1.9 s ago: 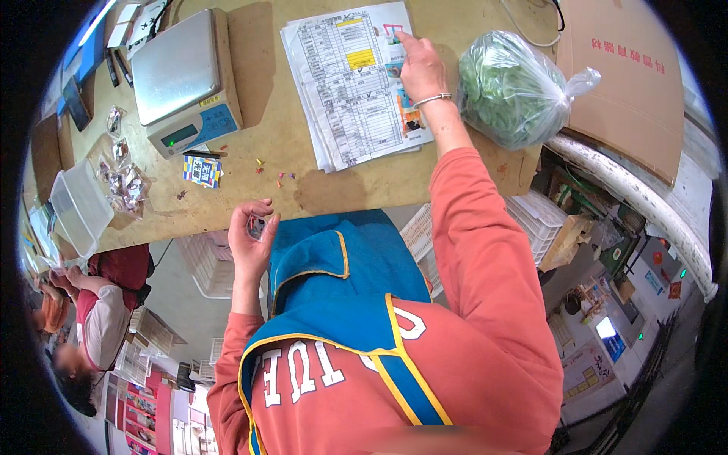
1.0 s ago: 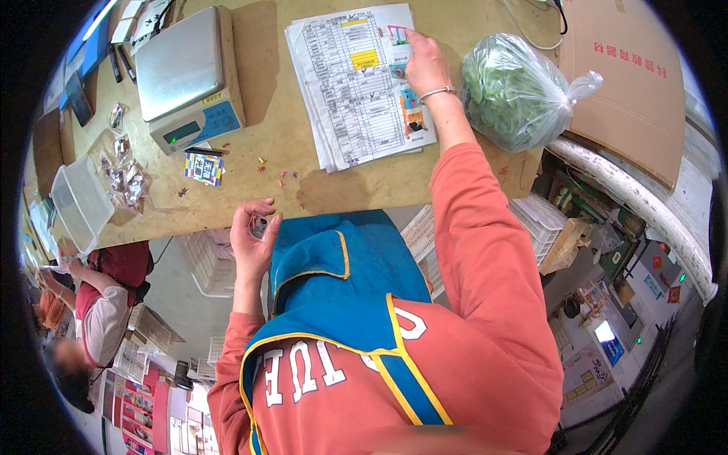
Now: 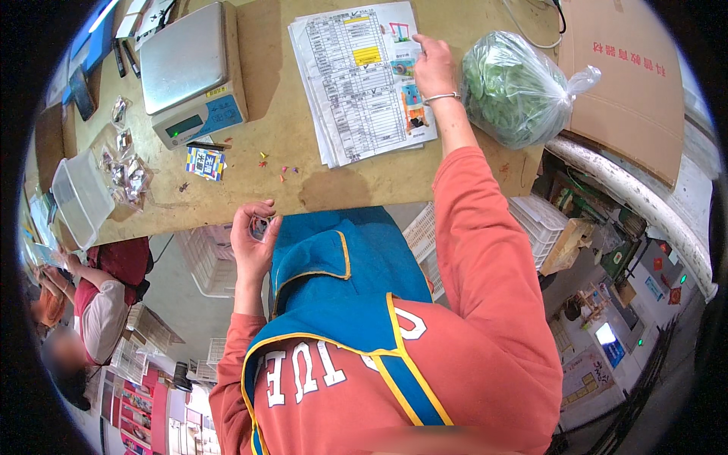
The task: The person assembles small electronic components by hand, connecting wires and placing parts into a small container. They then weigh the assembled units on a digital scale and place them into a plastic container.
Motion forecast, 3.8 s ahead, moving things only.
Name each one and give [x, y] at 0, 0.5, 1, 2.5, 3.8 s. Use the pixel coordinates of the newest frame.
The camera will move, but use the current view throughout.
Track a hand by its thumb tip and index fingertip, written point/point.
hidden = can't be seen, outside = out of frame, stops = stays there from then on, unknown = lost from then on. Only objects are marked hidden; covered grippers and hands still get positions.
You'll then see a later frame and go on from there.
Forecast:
small zip bag of components: [258, 227] [265, 227] [259, 235] [274, 207] [251, 229]
left hand: [279, 218]/[267, 214] [282, 221]/[271, 214] [275, 227]/[264, 223] [283, 205]/[274, 195] [266, 221]/[254, 217]
right hand: [423, 54]/[417, 38] [388, 108]/[386, 103] [274, 167]/[275, 168] [262, 214]/[263, 209] [300, 159]/[299, 153]

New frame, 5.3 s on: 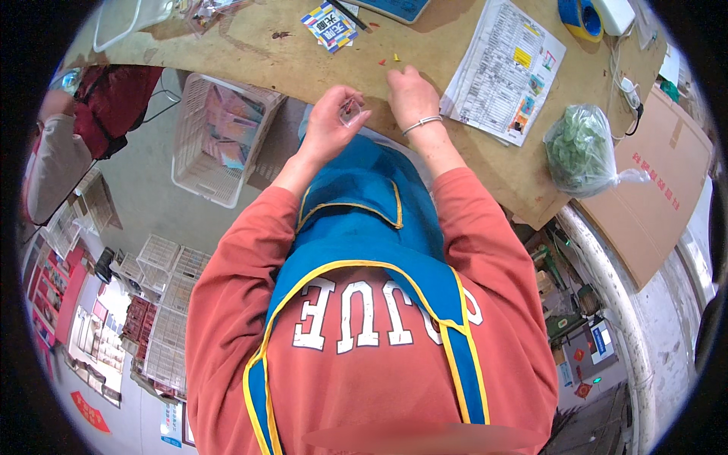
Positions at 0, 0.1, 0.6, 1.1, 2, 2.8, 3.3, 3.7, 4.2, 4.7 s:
small zip bag of components: [350, 110] [352, 108] [369, 98] [385, 98] [366, 100] [364, 94] [364, 88] [352, 88] [342, 85] [341, 84]
left hand: [370, 113]/[359, 99] [370, 113]/[360, 100] [385, 107]/[375, 95] [399, 105]/[392, 89] [381, 104]/[373, 90] [376, 99]/[374, 80] [377, 91]/[368, 79] [367, 91]/[356, 81] [362, 88]/[350, 78] [363, 88]/[351, 77]
right hand: [396, 87]/[396, 85] [398, 87]/[396, 86] [413, 87]/[414, 82] [400, 109]/[398, 100] [403, 91]/[408, 86] [398, 87]/[405, 88] [386, 82]/[386, 77] [397, 61]/[401, 58] [390, 68]/[387, 61] [390, 66]/[391, 61]

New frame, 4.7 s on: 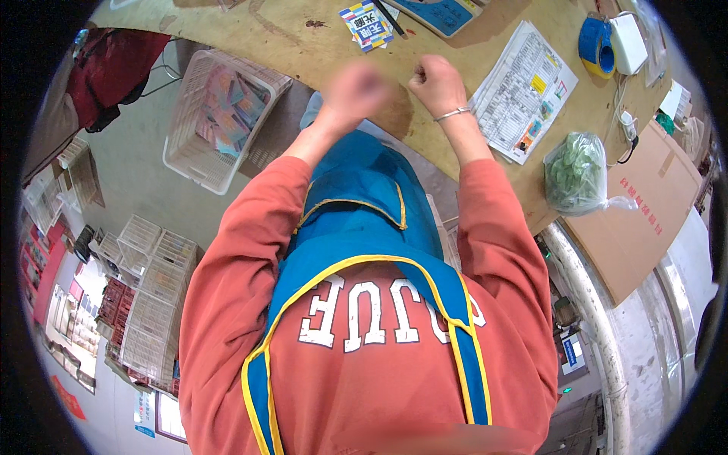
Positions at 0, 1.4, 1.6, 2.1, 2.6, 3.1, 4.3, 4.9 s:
small zip bag of components: [369, 84] [481, 150] [480, 153] [481, 158] [479, 170] [485, 174] [471, 185] [475, 175]
left hand: [390, 92]/[380, 78] [516, 238]/[527, 210] [522, 248]/[530, 222] [519, 247]/[529, 219] [518, 248]/[527, 226] [532, 247]/[543, 233] [515, 264]/[530, 245] [528, 252]/[543, 239]
right hand: [416, 74]/[418, 69] [535, 248]/[543, 247] [538, 261]/[547, 261] [539, 256]/[550, 256] [527, 265]/[532, 267] [534, 261]/[547, 263] [528, 269]/[528, 279] [544, 251]/[559, 253]

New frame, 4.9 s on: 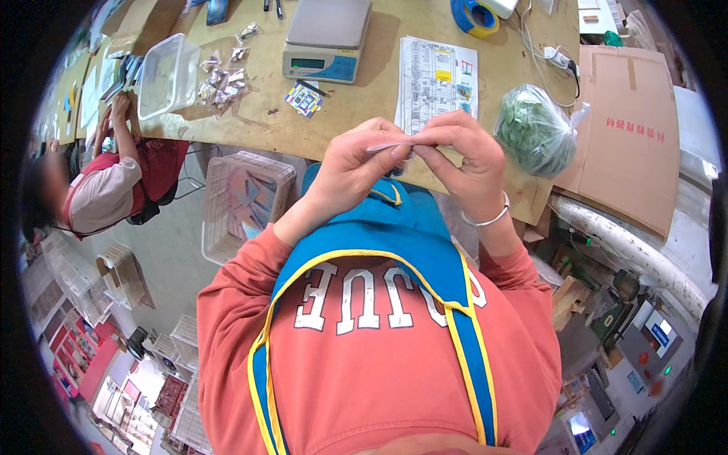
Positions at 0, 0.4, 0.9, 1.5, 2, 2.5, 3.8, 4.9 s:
small zip bag of components: [395, 155] [393, 139] [387, 138] [357, 138] [328, 124] [327, 22] stops
stack of printed sheets: [438, 83] [438, 83] [438, 83] [438, 83] [438, 83] [438, 83] [439, 97] [453, 125]
left hand: [401, 155]/[415, 143] [389, 136]/[390, 130] [379, 134]/[385, 132] [357, 130]/[371, 135] [311, 111]/[318, 117] [232, 140]/[236, 146] [253, 188]/[254, 190] [260, 131]/[260, 130]
right hand: [419, 149]/[421, 138] [414, 142]/[416, 138] [395, 139]/[397, 138] [390, 137]/[391, 139] [360, 110]/[358, 113] [355, 34]/[355, 34] [464, 122]/[479, 122] [476, 156]/[482, 144]

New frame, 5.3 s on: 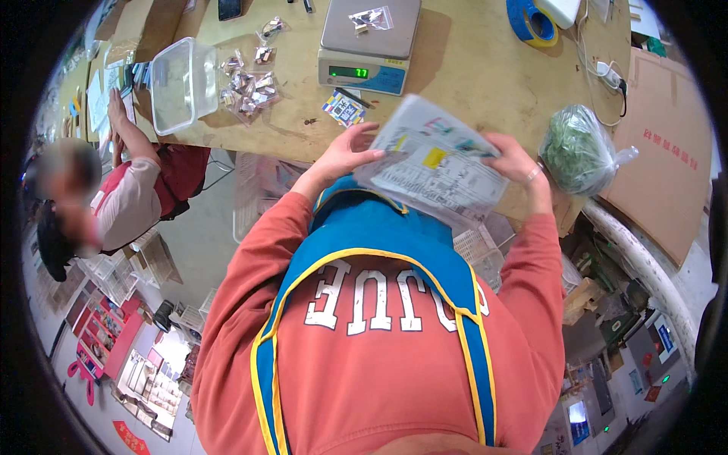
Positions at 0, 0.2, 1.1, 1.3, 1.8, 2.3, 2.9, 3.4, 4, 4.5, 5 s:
stack of printed sheets: [435, 163] [427, 145] [468, 51] [469, 52] [507, 135] [497, 126] stops
clear plastic container: [184, 85] [184, 85] [184, 85] [184, 85] [228, 57] [508, 54] [492, 13] [490, 11] [466, 2] stops
left hand: [377, 151]/[377, 131] [368, 154]/[366, 141] [189, 121]/[192, 129] [189, 124]/[193, 127] [202, 118]/[196, 106] [444, 19]/outside [245, 119]/[241, 115] [254, 110]/[251, 104] [252, 127]/[251, 121] [289, 154]/[284, 150] [277, 122]/[272, 121]
right hand: [486, 163]/[481, 148] [479, 144]/[471, 126] [494, 74]/[504, 68] [496, 77]/[506, 69] [529, 157]/[542, 148] [522, 114]/[532, 110] [493, 57]/[509, 66] [494, 58]/[512, 66] [478, 63]/[492, 65] [408, 46]/[407, 34] [399, 26]/[397, 19]

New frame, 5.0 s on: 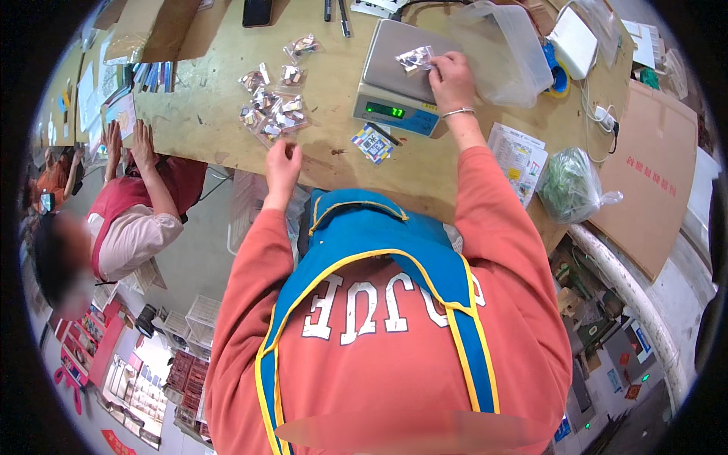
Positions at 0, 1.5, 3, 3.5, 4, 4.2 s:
small zip bag of components: [415, 59] [496, 61] stops
small zip bag of components: [301, 47] [301, 47] [452, 54] [494, 49] stops
small zip bag of components: [291, 76] [291, 76] [307, 80] [425, 54] stops
left hand: [298, 146]/[292, 144] [342, 63]/[337, 49] [316, 72]/[311, 67] [405, 54]/[400, 47] [286, 128]/[276, 112] [289, 125]/[280, 106]
right hand: [436, 68]/[436, 61] [475, 128]/[476, 119] [435, 77]/[444, 57] [465, 101]/[477, 83] [456, 114]/[462, 98] [450, 109]/[453, 92]

